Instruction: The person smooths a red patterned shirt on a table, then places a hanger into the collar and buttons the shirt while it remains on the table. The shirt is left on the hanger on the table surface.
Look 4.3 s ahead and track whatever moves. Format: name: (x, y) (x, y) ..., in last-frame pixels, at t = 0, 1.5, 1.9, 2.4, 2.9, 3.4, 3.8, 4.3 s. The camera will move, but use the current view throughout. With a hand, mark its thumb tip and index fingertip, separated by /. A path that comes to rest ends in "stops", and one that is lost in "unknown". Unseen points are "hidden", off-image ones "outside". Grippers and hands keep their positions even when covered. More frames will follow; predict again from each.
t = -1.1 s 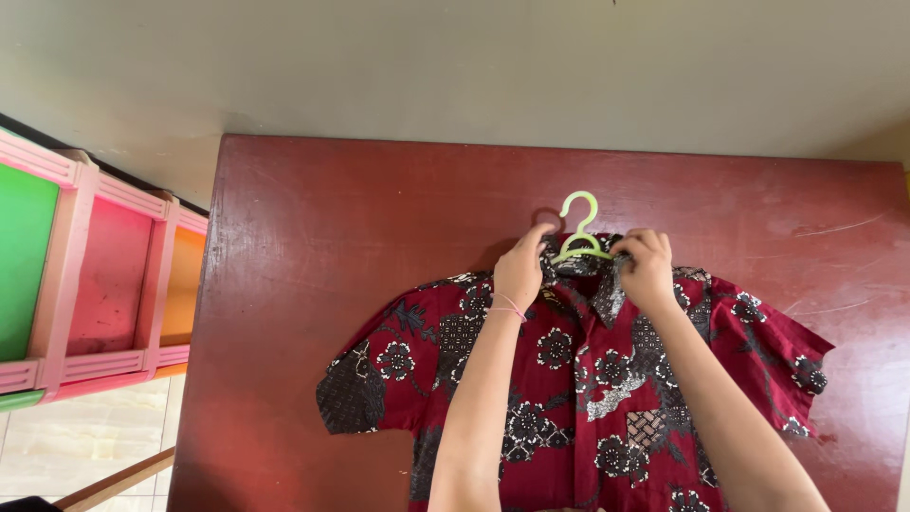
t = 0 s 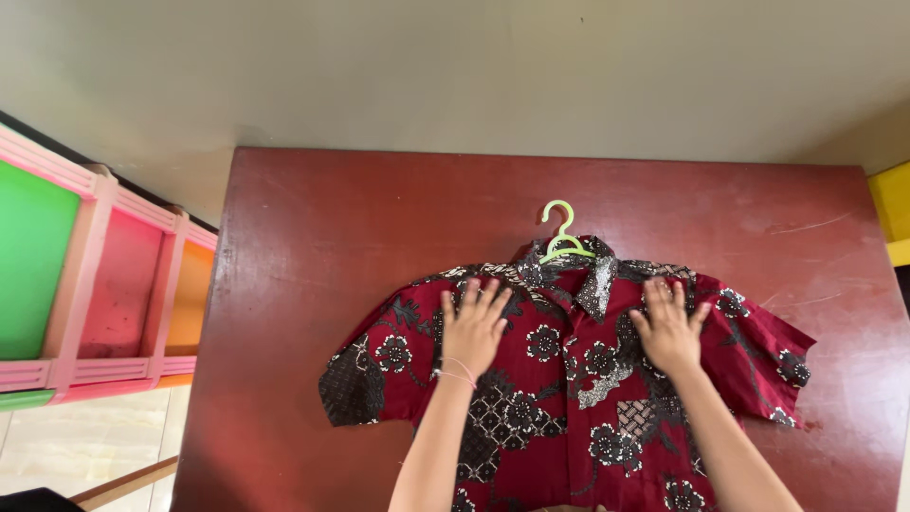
left hand: (505, 322)/(504, 290) (507, 309)/(483, 270) (550, 347)/(547, 309) (546, 373)/(540, 337) (539, 376)/(518, 338) (592, 394)/(583, 352) (596, 396)/(592, 350) (598, 400)/(593, 352)
right hand: (630, 314)/(646, 284) (573, 250)/(576, 229) (585, 341)/(603, 301) (569, 376)/(589, 340) (606, 341)/(603, 321) (575, 308)/(566, 300) (568, 318)/(566, 310) (571, 295)/(570, 292)

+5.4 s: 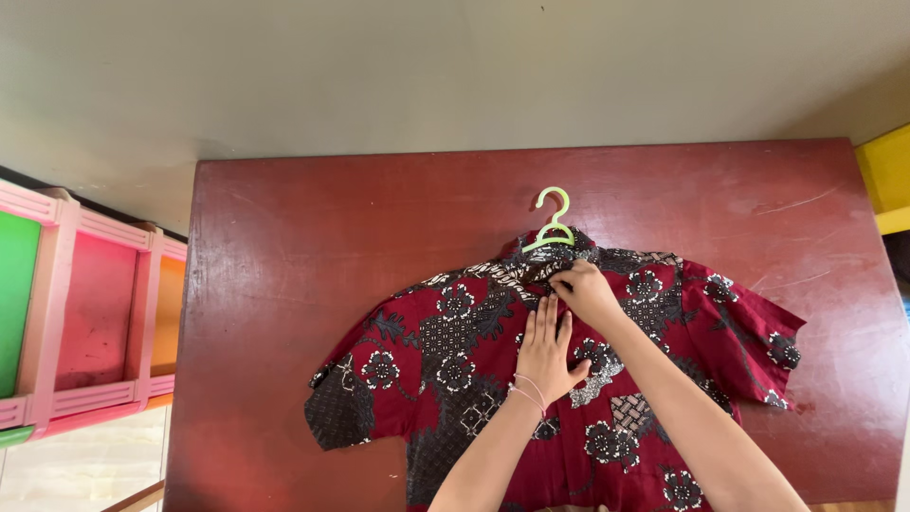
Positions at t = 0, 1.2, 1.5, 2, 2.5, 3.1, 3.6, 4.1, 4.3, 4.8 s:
left hand: (586, 362)/(562, 309) (522, 270)/(527, 267) (516, 260)/(517, 249) (504, 285)/(502, 250) (444, 302)/(431, 271) (483, 351)/(468, 320) (463, 386)/(440, 352) (467, 435)/(440, 403) (509, 445)/(496, 410) (468, 410)/(450, 377)
right hand: (555, 286)/(554, 280) (554, 304)/(559, 285) (554, 303)/(562, 282) (610, 286)/(625, 257) (658, 317)/(681, 286) (620, 348)/(635, 315) (634, 384)/(664, 348) (665, 412)/(692, 379) (607, 445)/(627, 401) (648, 404)/(664, 371)

